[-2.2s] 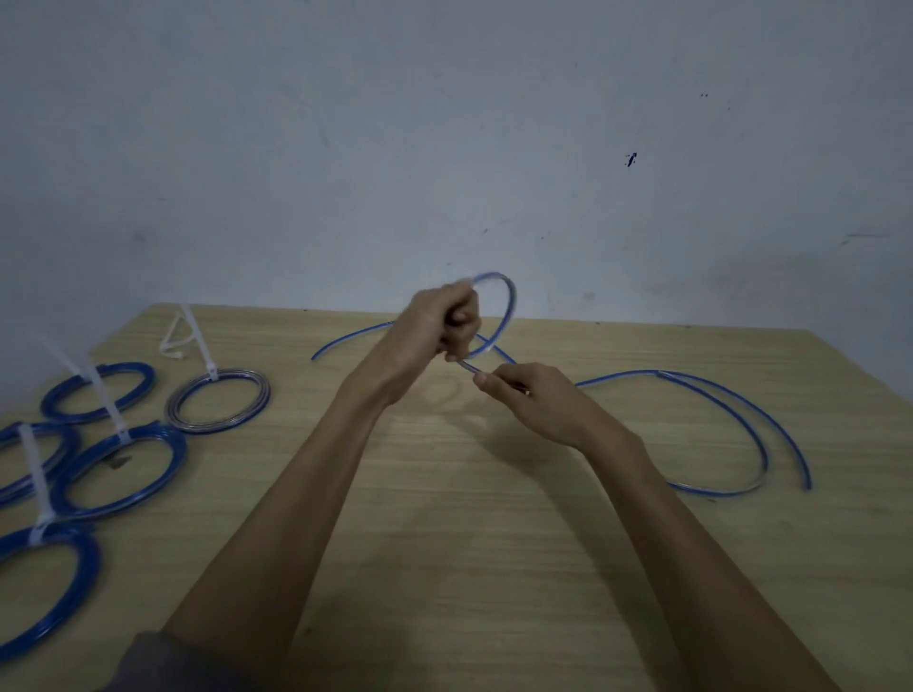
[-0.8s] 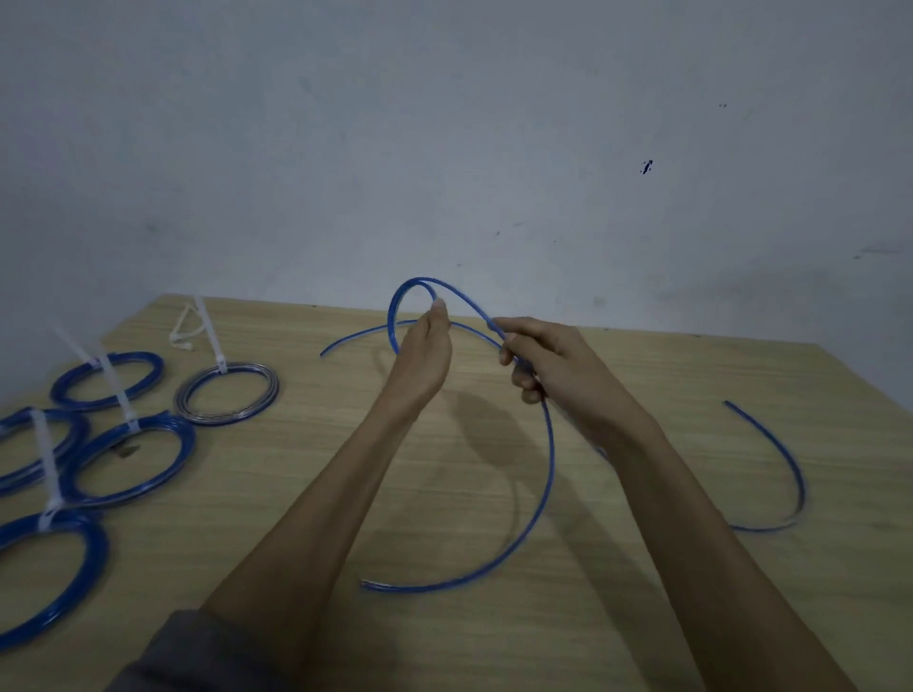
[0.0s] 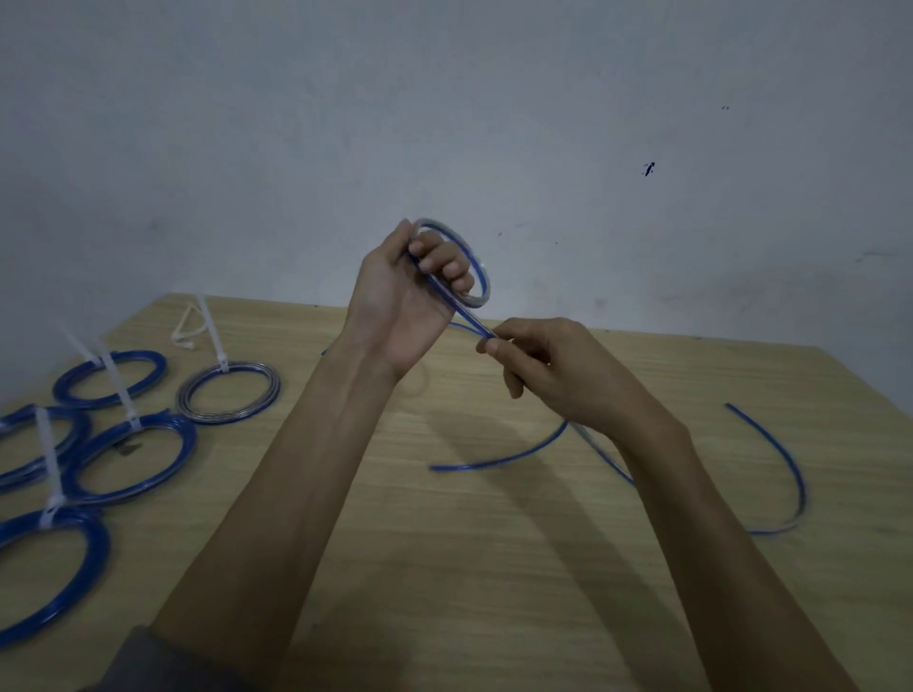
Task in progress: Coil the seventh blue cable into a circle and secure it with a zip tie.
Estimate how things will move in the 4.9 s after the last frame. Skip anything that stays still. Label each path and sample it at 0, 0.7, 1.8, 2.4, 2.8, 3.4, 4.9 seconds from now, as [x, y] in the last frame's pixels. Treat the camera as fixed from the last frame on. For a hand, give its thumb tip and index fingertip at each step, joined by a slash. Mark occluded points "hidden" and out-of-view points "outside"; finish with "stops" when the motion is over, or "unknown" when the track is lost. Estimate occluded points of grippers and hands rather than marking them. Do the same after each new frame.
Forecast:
blue cable: [456, 290] [527, 382] [454, 338] [462, 353] [458, 367] [461, 375] [201, 341]
left hand: [419, 226]/[419, 257] [530, 341]/[482, 379] [461, 306]/[496, 337] [446, 304]/[471, 322] [455, 308]/[477, 321] [463, 331]/[471, 342] [199, 282]/[198, 315]
right hand: [490, 340]/[487, 361] [562, 379]/[557, 393] [478, 360]/[475, 330] [487, 358]/[488, 334] [491, 359]/[484, 330] [485, 368]/[483, 337] [229, 298]/[219, 289]

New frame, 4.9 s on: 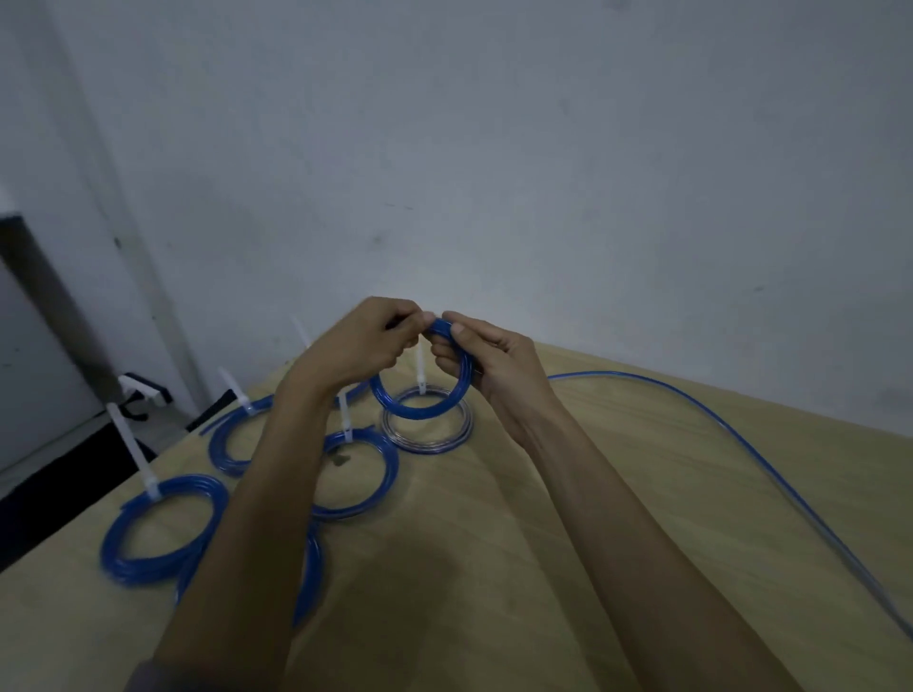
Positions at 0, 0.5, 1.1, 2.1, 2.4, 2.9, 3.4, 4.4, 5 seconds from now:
blue cable: [422, 371] [305, 328] [311, 328] [613, 440] [657, 480] [708, 529] [686, 509] [700, 538] [702, 541]
white zip tie: hidden [377, 329] [371, 321] [673, 480] [687, 438] [703, 437] [690, 434] [745, 473] [741, 489]
left hand: [431, 312]/[425, 344] [299, 267]/[310, 294] [299, 269]/[314, 294] [585, 386]/[602, 411] [649, 415]/[636, 413] [688, 454]/[710, 476] [673, 442]/[687, 444] [711, 459]/[727, 457] [717, 464]/[726, 448]
right hand: [456, 332]/[445, 319] [396, 358]/[390, 365] [373, 342]/[364, 342] [702, 486]/[685, 481] [715, 494]/[696, 477] [753, 491]/[723, 453] [752, 460]/[738, 431] [751, 446]/[741, 433] [736, 459]/[732, 454]

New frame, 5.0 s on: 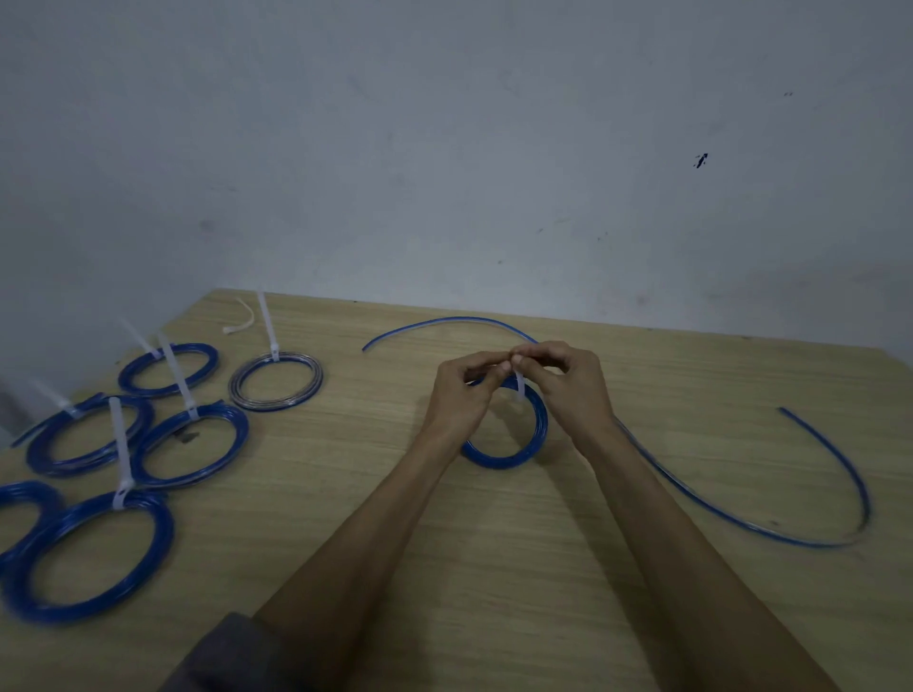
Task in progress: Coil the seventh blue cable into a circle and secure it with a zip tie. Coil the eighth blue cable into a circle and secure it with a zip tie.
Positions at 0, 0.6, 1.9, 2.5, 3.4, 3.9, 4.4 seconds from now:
blue cable: [502, 424] [506, 429] [514, 430] [354, 426] [296, 444] stops
blue cable: [636, 445] [636, 445] [636, 445] [636, 445] [636, 445] [636, 445] [679, 442]
white zip tie: [518, 377] [523, 386] [528, 340] [366, 348] [312, 356] [319, 377] [319, 377]
left hand: [507, 365]/[513, 352] [519, 369]/[521, 366] [521, 372]/[524, 375] [351, 378]/[355, 371] [324, 370]/[321, 357] [512, 408]/[508, 385] [424, 364]/[424, 343]
right hand: [518, 357]/[514, 354] [523, 360]/[517, 358] [522, 349]/[516, 356] [379, 387]/[374, 381] [377, 387]/[375, 390] [581, 398]/[585, 383] [623, 401]/[620, 396]

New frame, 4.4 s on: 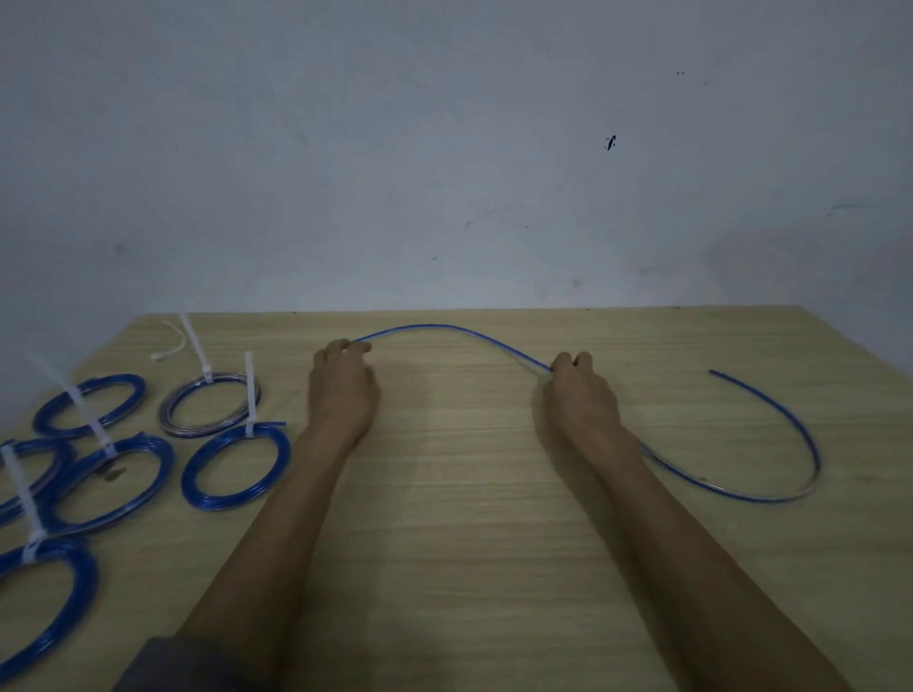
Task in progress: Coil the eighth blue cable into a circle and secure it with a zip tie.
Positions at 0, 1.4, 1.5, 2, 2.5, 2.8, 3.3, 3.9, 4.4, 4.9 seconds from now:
blue cable: [606, 414] [599, 431] [603, 430] [608, 444] [601, 409] [561, 463] [521, 488] [507, 474] [525, 452] [590, 440]
left hand: [364, 367]/[363, 346] [477, 299]/[451, 330] [481, 286]/[462, 332] [534, 365]/[497, 407] [476, 342]/[460, 384] [412, 288]/[448, 310] [406, 277]/[441, 281] [394, 294]/[414, 285] [372, 265]/[376, 274] [494, 325]/[460, 354]
right hand: [561, 381]/[560, 376] [472, 376]/[491, 339] [430, 401]/[454, 342] [496, 393]/[492, 377] [538, 312]/[521, 332] [492, 302]/[474, 325] [492, 294]/[472, 308] [444, 336]/[436, 353] [460, 366]/[452, 386] [509, 317]/[521, 325]

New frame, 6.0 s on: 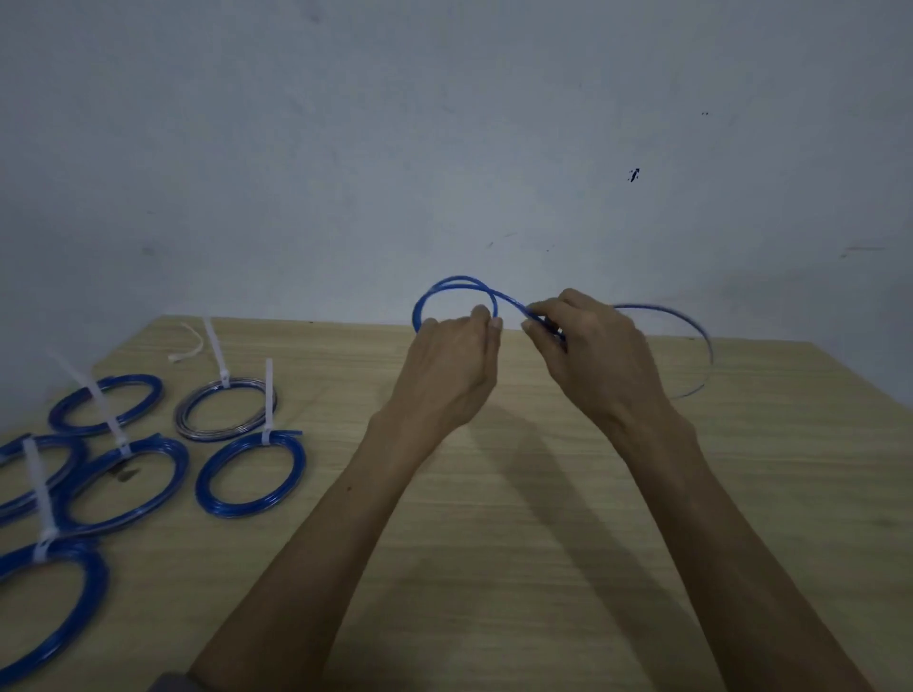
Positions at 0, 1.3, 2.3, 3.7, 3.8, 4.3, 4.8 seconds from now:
blue cable: [506, 301] [485, 300] [478, 301] [501, 351] [504, 350] [441, 328] [429, 325]
left hand: [494, 314]/[487, 340] [487, 316]/[481, 355] [458, 243]/[429, 300] [556, 369]/[507, 412] [561, 370]/[514, 411] [481, 296]/[471, 359] [412, 290]/[430, 310]
right hand: [528, 321]/[530, 313] [535, 306]/[525, 285] [499, 355]/[521, 371] [552, 316]/[551, 310] [556, 314]/[554, 309] [520, 329]/[497, 322] [480, 340]/[455, 345]

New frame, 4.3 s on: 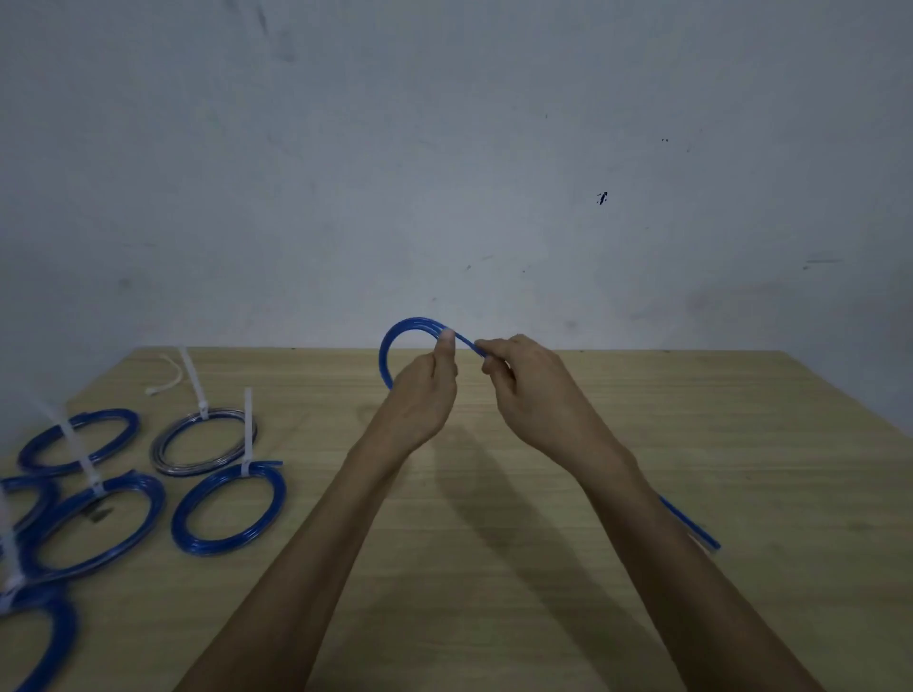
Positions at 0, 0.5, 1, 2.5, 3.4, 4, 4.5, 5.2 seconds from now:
blue cable: [418, 354] [406, 352] [407, 329] [445, 385] [459, 374] [458, 371] [472, 402] [453, 427]
left hand: [456, 322]/[449, 384] [389, 317]/[407, 337] [379, 300]/[368, 321] [446, 326]/[407, 365] [433, 330]/[454, 343] [430, 341]/[444, 355] [461, 359]/[460, 386] [445, 374]/[442, 396]
right hand: [495, 352]/[473, 346] [456, 365]/[433, 370] [455, 383]/[454, 396] [488, 350]/[470, 330] [500, 353]/[480, 364] [497, 364]/[478, 370] [492, 361]/[470, 357] [467, 391]/[461, 366]

